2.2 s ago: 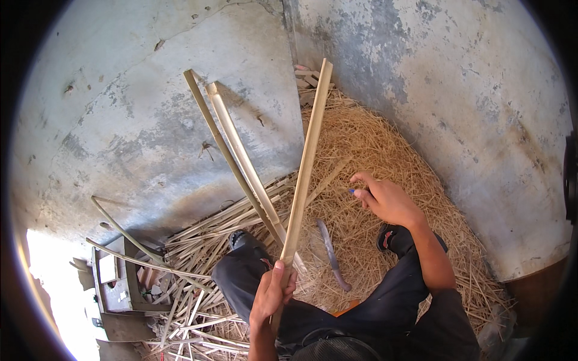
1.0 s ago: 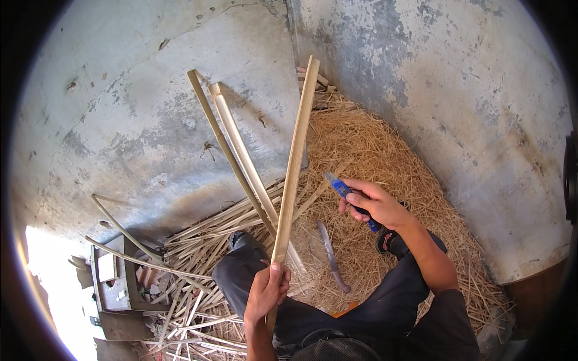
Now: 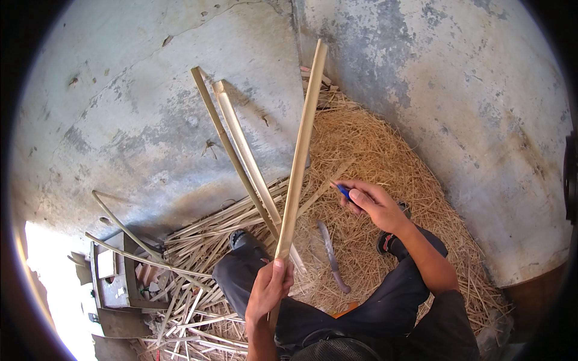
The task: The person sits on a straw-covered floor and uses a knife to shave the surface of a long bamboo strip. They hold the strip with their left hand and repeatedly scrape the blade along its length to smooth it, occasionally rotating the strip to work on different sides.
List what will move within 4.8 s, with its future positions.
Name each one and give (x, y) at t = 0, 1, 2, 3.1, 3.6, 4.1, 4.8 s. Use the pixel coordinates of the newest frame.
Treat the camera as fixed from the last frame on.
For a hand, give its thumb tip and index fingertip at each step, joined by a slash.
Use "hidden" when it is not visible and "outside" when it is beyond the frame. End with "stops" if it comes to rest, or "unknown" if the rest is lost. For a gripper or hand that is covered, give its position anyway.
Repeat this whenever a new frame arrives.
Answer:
long flat bamboo strip: (297, 176) (319, 174) (345, 183) (339, 178) (329, 171) (327, 173) (339, 191)
blue utility knife: (349, 194) (324, 237) (380, 168) (361, 189) (334, 232) (330, 236) (368, 171)
left hand: (277, 256)/(292, 276) (299, 250)/(301, 257) (317, 270)/(310, 273) (317, 263)/(307, 264) (313, 257)/(302, 261) (315, 254)/(302, 258) (314, 279)/(301, 283)
right hand: (348, 199)/(336, 178) (319, 249)/(320, 227) (368, 170)/(373, 162) (348, 203)/(354, 189) (327, 241)/(334, 225) (323, 245)/(329, 229) (354, 179)/(361, 168)

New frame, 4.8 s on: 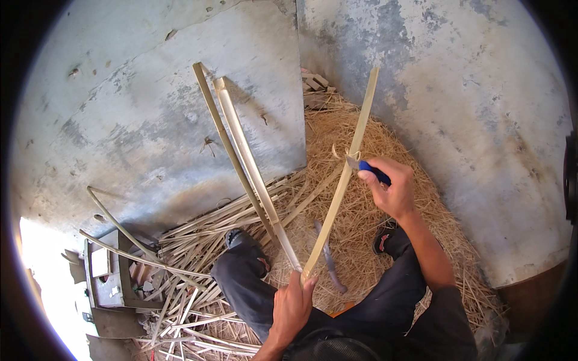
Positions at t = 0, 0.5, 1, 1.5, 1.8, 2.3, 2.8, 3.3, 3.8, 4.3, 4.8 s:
long flat bamboo strip: (340, 190) (325, 218) (291, 215) (316, 179) (321, 175) (319, 177) (346, 188) (345, 191) (329, 214) (334, 185) (334, 186)
blue utility knife: (370, 170) (379, 117) (362, 172) (333, 246) (325, 257) (325, 253) (369, 203) (366, 202) (415, 132) (329, 259) (328, 259)
left hand: (314, 277)/(301, 281) (292, 303)/(281, 308) (272, 281)/(286, 289) (314, 264)/(305, 252) (333, 263)/(313, 251) (320, 257)/(300, 246) (331, 277)/(309, 268) (317, 271)/(303, 273) (304, 291)/(294, 290) (331, 265)/(315, 256) (330, 261)/(321, 264)
right hand: (357, 177)/(363, 167) (370, 114)/(373, 115) (364, 170)/(369, 166) (327, 254)/(330, 237) (322, 264)/(322, 249) (322, 260)/(326, 246) (359, 209)/(369, 193) (361, 207)/(368, 192) (402, 132)/(404, 131) (325, 266)/(328, 252) (325, 266)/(328, 253)

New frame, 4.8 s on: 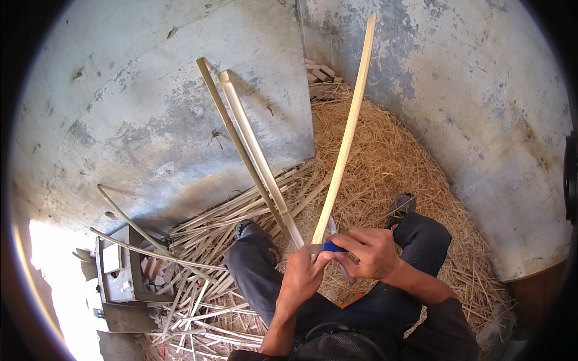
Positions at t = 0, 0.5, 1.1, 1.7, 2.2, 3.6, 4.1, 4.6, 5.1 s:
long flat bamboo strip: (339, 173) (344, 174) (343, 175) (349, 175) (352, 185) (351, 182) (352, 180) (352, 180) (355, 184)
blue utility knife: (333, 247) (335, 249) (353, 241) (338, 252) (396, 197) (342, 247) (342, 247) (341, 250) (366, 215)
left hand: (335, 249)/(328, 253) (337, 254)/(324, 248) (339, 263)/(319, 246) (347, 257)/(320, 244) (342, 268)/(319, 261) (342, 256)/(314, 245) (333, 255)/(318, 251) (333, 259)/(311, 247) (333, 267)/(315, 257)
right hand: (330, 254)/(334, 241) (331, 255)/(336, 243) (347, 247)/(352, 232) (333, 259)/(340, 245) (384, 200)/(392, 190) (338, 252)/(344, 238) (337, 252)/(344, 239) (335, 255)/(343, 240) (372, 210)/(380, 200)

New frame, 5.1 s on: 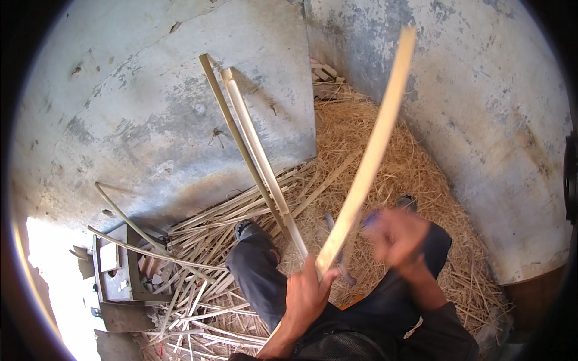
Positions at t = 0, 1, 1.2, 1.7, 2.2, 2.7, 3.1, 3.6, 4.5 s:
long flat bamboo strip: (360, 188) (365, 203) (364, 203) (313, 238) (300, 205) (350, 191) (349, 188) (346, 191) (351, 230)
blue utility knife: (372, 219) (403, 177) (411, 163) (430, 109) (383, 157) (346, 245) (347, 245) (348, 240) (433, 127)
left hand: (337, 271)/(319, 260) (326, 277)/(314, 275) (326, 282)/(311, 279) (287, 305)/(278, 305) (294, 265)/(280, 260) (332, 257)/(314, 243) (334, 254)/(322, 243) (326, 253)/(318, 247) (311, 302)/(305, 297)
right hand: (378, 214)/(386, 204) (393, 183)/(401, 171) (404, 163)/(410, 151) (416, 105)/(422, 108) (375, 163)/(381, 158) (341, 253)/(345, 238) (341, 253)/(346, 237) (345, 247)/(351, 234) (423, 122)/(424, 123)

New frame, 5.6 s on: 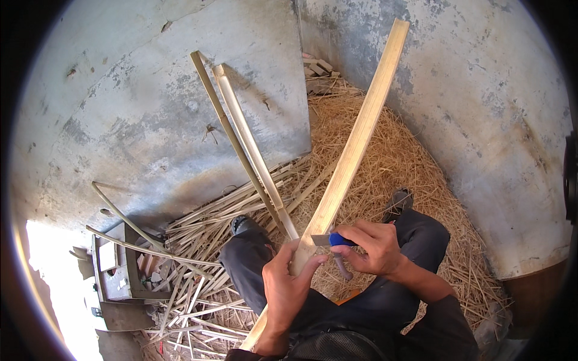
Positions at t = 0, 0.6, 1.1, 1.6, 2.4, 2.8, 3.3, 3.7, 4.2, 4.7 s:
long flat bamboo strip: (339, 185) (340, 184) (340, 202) (338, 191) (344, 199) (342, 193) (355, 212) (339, 198) stops
blue utility knife: (339, 239) (337, 239) (421, 160) (343, 240) (367, 223) (340, 243) (425, 169) (348, 246) (341, 245) (339, 244)
left hand: (319, 256)/(304, 243) (322, 251)/(305, 239) (315, 270)/(301, 262) (319, 257)/(302, 248) (325, 259)/(311, 253) (324, 251)/(310, 245) (321, 276)/(307, 273) (319, 260)/(306, 255) (321, 256)/(310, 252) (317, 260)/(304, 255)
right hand: (332, 250)/(337, 232) (332, 246)/(339, 230) (402, 170)/(408, 163) (337, 248)/(343, 232) (360, 226)/(366, 215) (334, 251)/(341, 235) (407, 171)/(411, 169) (341, 251)/(348, 237) (334, 252)/(341, 237) (333, 252)/(341, 237)

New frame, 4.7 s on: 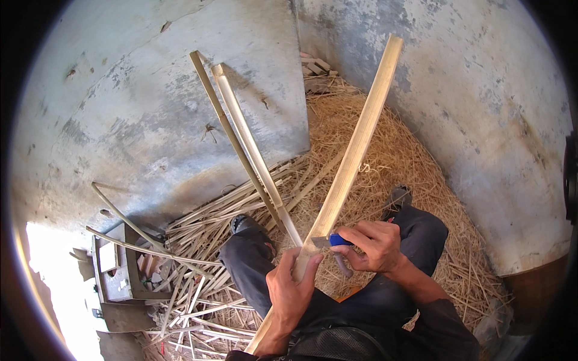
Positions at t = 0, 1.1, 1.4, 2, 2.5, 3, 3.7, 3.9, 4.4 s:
long flat bamboo strip: (338, 194) (343, 219) (312, 219) (334, 184) (332, 185) (347, 211) (321, 199) (331, 177) (343, 176)
blue utility knife: (339, 240) (423, 127) (406, 134) (331, 242) (333, 236) (410, 138) (395, 172) (372, 183) (335, 240)
left hand: (317, 256)/(304, 251) (308, 292)/(295, 288) (292, 281)/(283, 278) (315, 253)/(306, 242) (314, 250)/(307, 244) (314, 286)/(305, 283) (293, 271)/(301, 276) (303, 254)/(311, 258) (321, 246)/(313, 250)
right hand: (332, 248)/(340, 233) (410, 123)/(415, 118) (396, 134)/(399, 132) (324, 250)/(329, 233) (328, 244)/(334, 228) (399, 135)/(405, 128) (389, 172)/(396, 170) (361, 195)/(369, 186) (329, 249)/(335, 233)

